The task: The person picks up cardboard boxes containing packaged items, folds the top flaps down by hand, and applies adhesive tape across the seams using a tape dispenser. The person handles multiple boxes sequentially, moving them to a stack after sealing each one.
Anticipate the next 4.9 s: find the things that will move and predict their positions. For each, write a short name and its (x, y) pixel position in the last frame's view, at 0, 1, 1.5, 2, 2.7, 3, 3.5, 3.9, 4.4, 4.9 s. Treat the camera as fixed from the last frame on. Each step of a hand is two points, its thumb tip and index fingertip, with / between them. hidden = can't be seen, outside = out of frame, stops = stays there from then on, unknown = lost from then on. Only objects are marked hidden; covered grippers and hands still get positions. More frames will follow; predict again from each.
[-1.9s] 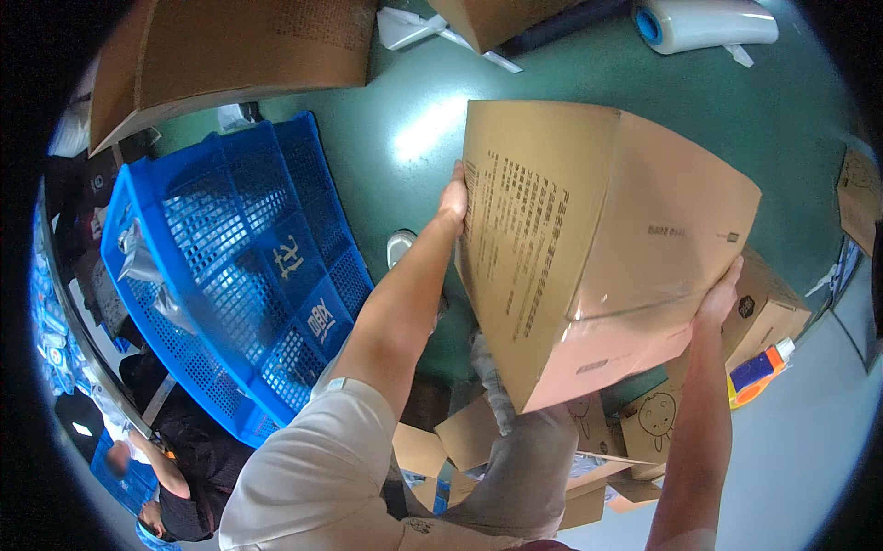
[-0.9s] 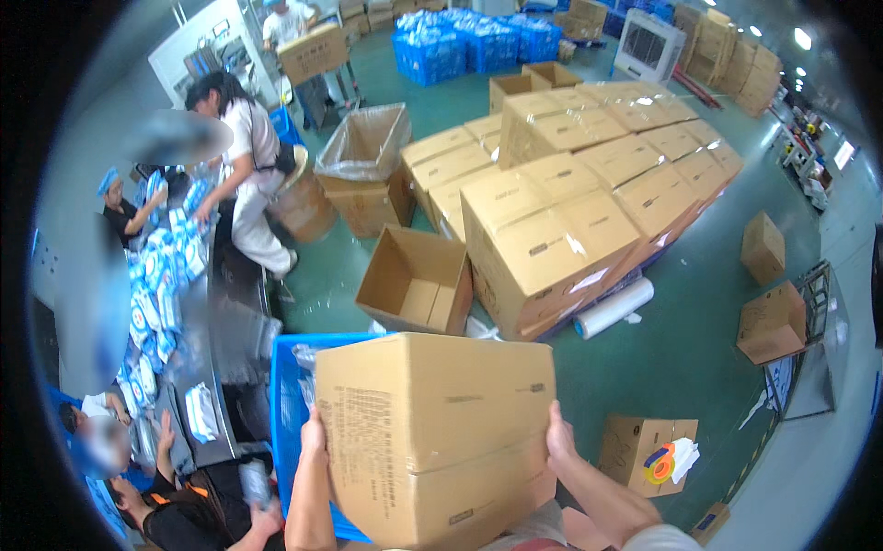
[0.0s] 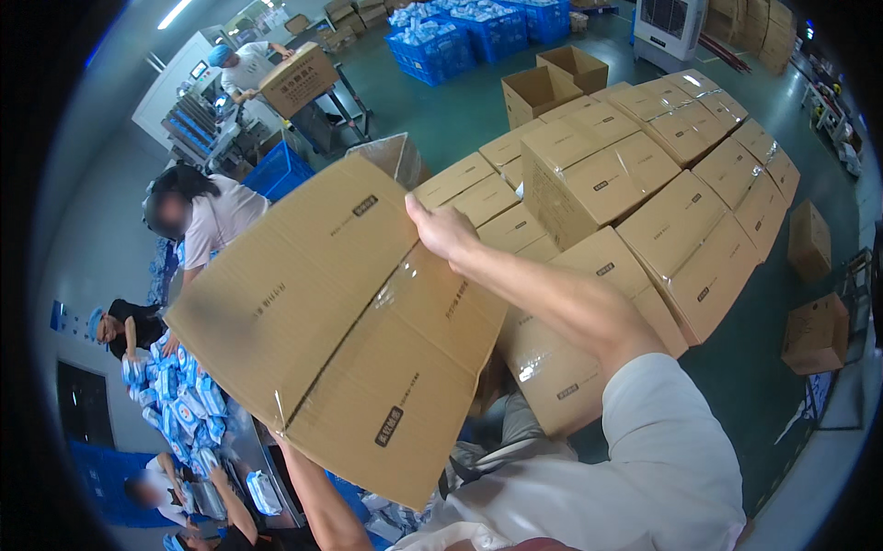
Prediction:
sealed cardboard box: (345, 331) (485, 216) (477, 231) (483, 226) stops
left hand: (269, 389)/(289, 375) (416, 223)/(436, 222) (411, 233)/(426, 230) (421, 241)/(436, 244) (458, 435)/(455, 438) (420, 459)/(418, 458) (439, 410)/(440, 412) (485, 293)/(439, 284) (485, 286)/(463, 273) (461, 444)/(463, 437)
right hand: (413, 197)/(424, 229) (533, 198)/(556, 174) (534, 197)/(552, 170) (544, 203)/(563, 180) (560, 318)/(574, 287) (564, 329)/(580, 300) (553, 327)/(572, 298) (592, 422)/(620, 405) (579, 513)/(582, 514) (592, 532)/(594, 534)

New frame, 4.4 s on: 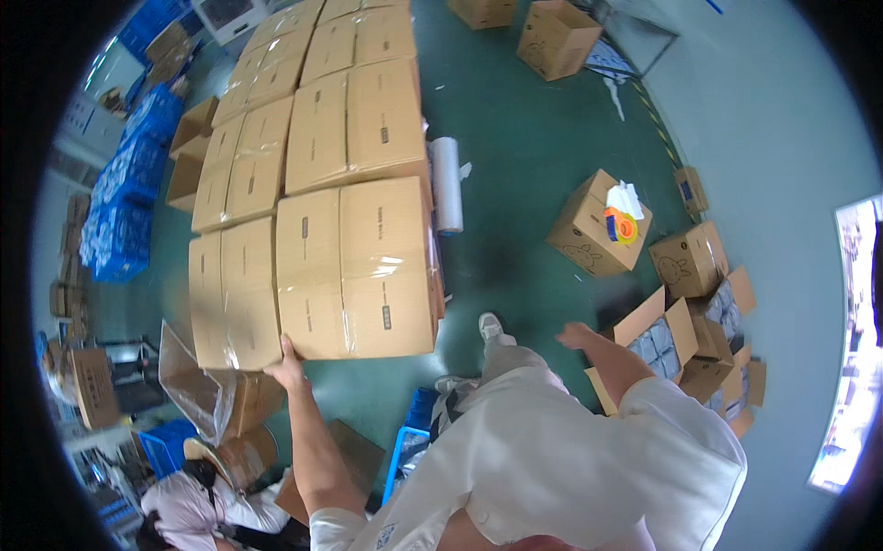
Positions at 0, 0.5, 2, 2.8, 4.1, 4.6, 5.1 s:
orange and blue tape dispenser: (620, 226) (620, 226) (341, 135) (333, 142) stops
bunch of white paper labels: (625, 200) (625, 200) (625, 200) (617, 202) (627, 176) (629, 169) (591, 273)
left hand: (282, 341)/(268, 352) (437, 418)/(432, 414) (491, 321)/(489, 328) (611, 211)/(599, 215) (617, 188)/(620, 195) (624, 191)/(616, 176) (576, 275)/(572, 249)
right hand: (555, 338)/(560, 334) (587, 329)/(591, 327) (400, 169)/(393, 158) (618, 212)/(624, 212) (622, 174)/(612, 184) (628, 150)/(622, 152) (575, 204)/(567, 218)

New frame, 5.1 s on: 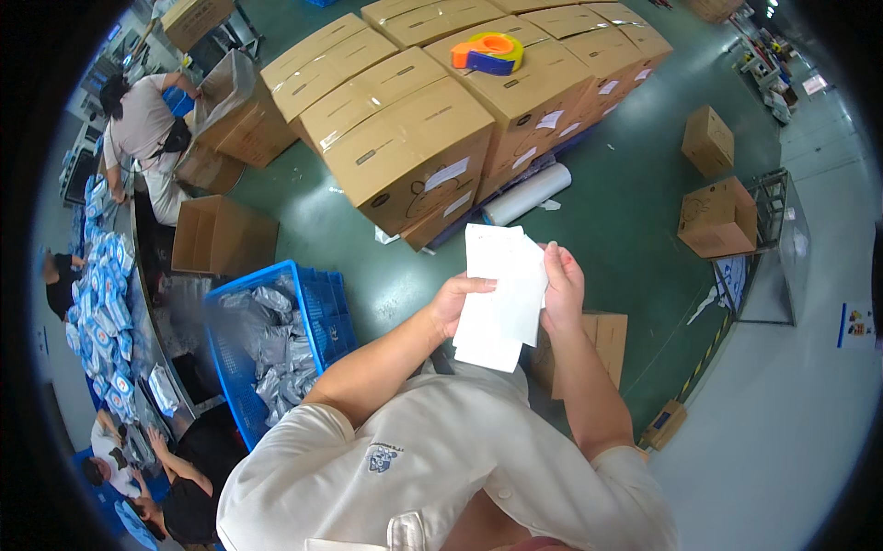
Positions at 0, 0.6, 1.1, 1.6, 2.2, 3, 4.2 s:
bunch of white paper labels: (499, 293) (377, 252) (297, 292) (237, 293) (177, 224) (158, 263) (185, 275)
single white paper label: hidden (445, 338) (414, 348) (345, 317) (272, 257) (305, 150) (330, 116)
left hand: (489, 281)/(516, 274) (398, 253)/(400, 220) (340, 284)/(334, 251) (292, 295)/(285, 266) (232, 242)/(232, 226) (192, 306)/(193, 300) (220, 310)/(224, 304)
right hand: (558, 246)/(541, 249) (451, 311)/(461, 277) (391, 324)/(383, 291) (338, 309)/(331, 295) (262, 233)/(263, 231) (301, 157)/(307, 152) (306, 136)/(311, 124)

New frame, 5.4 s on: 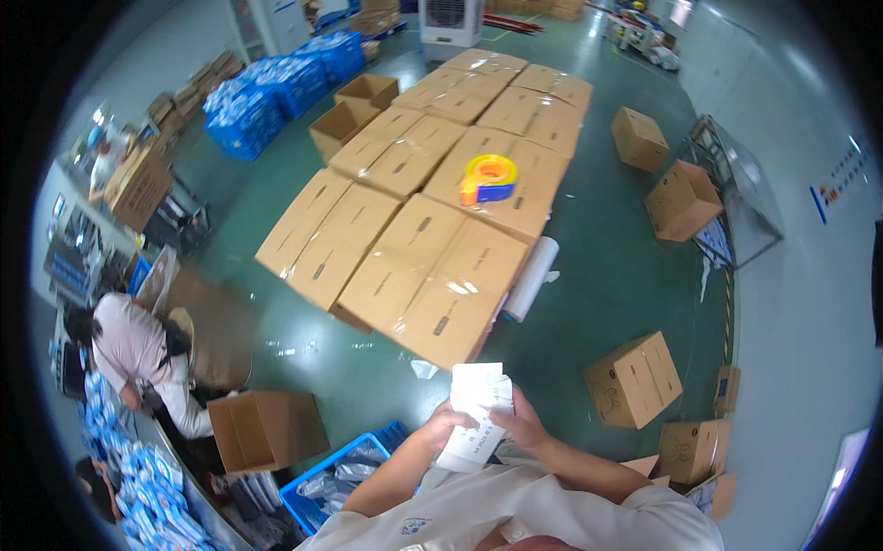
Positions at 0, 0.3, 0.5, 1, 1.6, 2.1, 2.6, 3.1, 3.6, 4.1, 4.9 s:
cardboard box of grey packages: (637, 472) (637, 472) (637, 472) (637, 472) (637, 472) (637, 472) (637, 472) (637, 472) (637, 472) (637, 472) (618, 520)
bunch of white paper labels: (476, 410) (547, 387) (584, 390) (649, 380) (652, 382) (660, 385) stops
left hand: (470, 425)/(486, 395) (524, 396)/(537, 378) (556, 398)/(567, 379) (586, 388)/(568, 375) (572, 423)/(554, 418) (558, 438)/(552, 439) (480, 460)/(490, 465) (463, 513)/(476, 485) (471, 490)/(476, 465) (611, 455)/(614, 446) (641, 482)/(636, 476)
right hand: (491, 408)/(490, 383) (543, 392)/(543, 373) (563, 398)/(564, 383) (634, 384)/(632, 386) (649, 389)/(651, 397) (602, 406)/(602, 408) (523, 421)/(524, 415) (498, 508)/(487, 499) (487, 480)/(478, 472) (518, 403)/(516, 397) (541, 498)/(543, 488)

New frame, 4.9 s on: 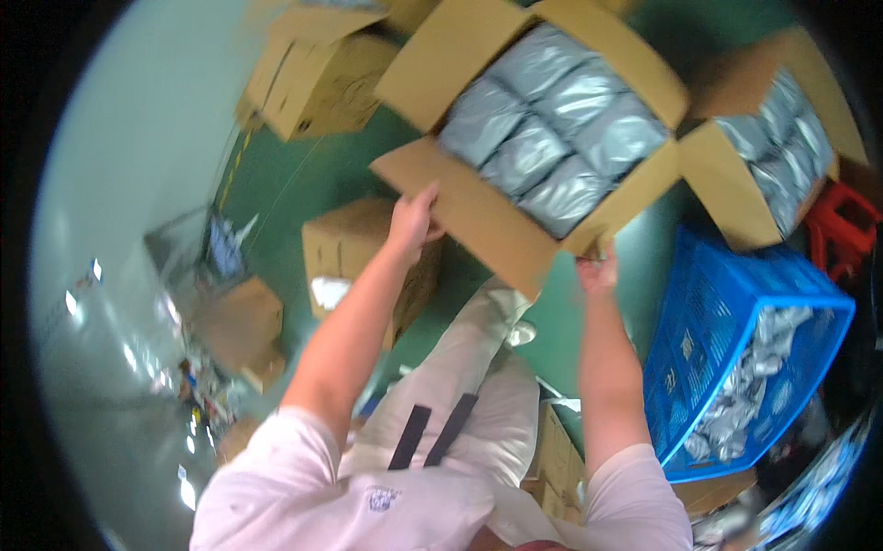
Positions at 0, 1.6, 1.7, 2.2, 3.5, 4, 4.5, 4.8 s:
cardboard box of grey packages: (545, 135) (515, 190) (521, 189) (533, 197) (527, 186) (520, 175) (510, 155) (512, 126)
left hand: (441, 186)/(443, 192) (400, 222)/(395, 222) (433, 258)/(426, 250) (515, 262)/(542, 236) (504, 173)/(509, 144) (507, 209)/(517, 167) (503, 167)/(507, 123) (493, 153)/(508, 117)
right hand: (612, 242)/(596, 242) (547, 264)/(563, 240) (546, 263)/(560, 241) (533, 341)/(548, 272) (549, 232)/(565, 198) (526, 291)/(555, 284) outside outside

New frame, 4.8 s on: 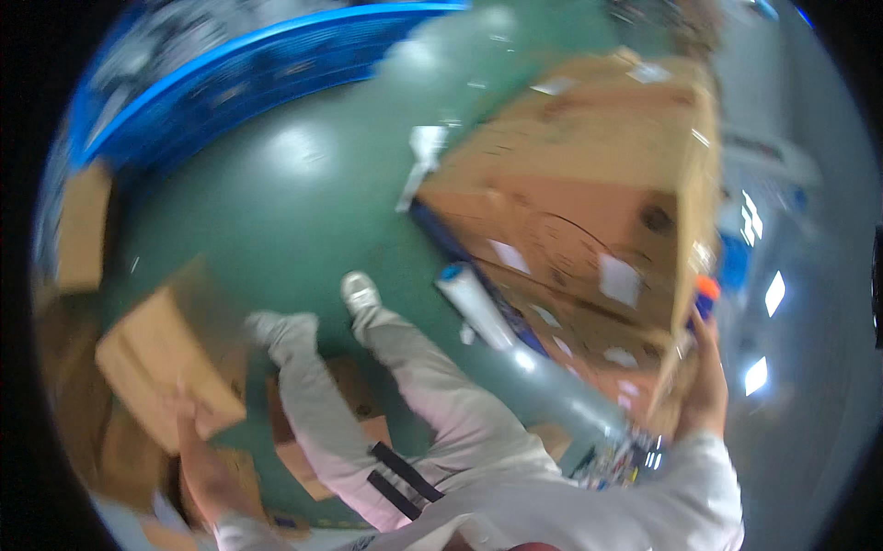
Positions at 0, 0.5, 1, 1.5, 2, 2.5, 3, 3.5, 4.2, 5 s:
cardboard box of grey packages: (172, 361) (174, 352) (174, 365) (169, 370) (166, 373) (169, 376) (173, 384) stops
orange and blue tape dispenser: (705, 296) (666, 152) (107, 386) (133, 395) (130, 397) (143, 388) (149, 366) (148, 372) (165, 393) (181, 416)
left hand: (185, 381)/(161, 380) (191, 363)/(164, 375) (189, 354)/(162, 366) (184, 355)/(157, 367) (181, 364)/(167, 375) (180, 367)/(168, 373) (171, 402)/(167, 388) (163, 393)/(161, 381) (198, 441)/(196, 433) (229, 415)/(235, 406)
right hand: (695, 306)/(696, 305) (654, 208)/(672, 169) (122, 393)/(110, 371) (140, 399)/(124, 379) (140, 399)/(126, 381) (137, 396)/(131, 376) (146, 374)/(137, 355) (144, 381)/(140, 362) (159, 404)/(149, 381) (182, 426)/(165, 405)

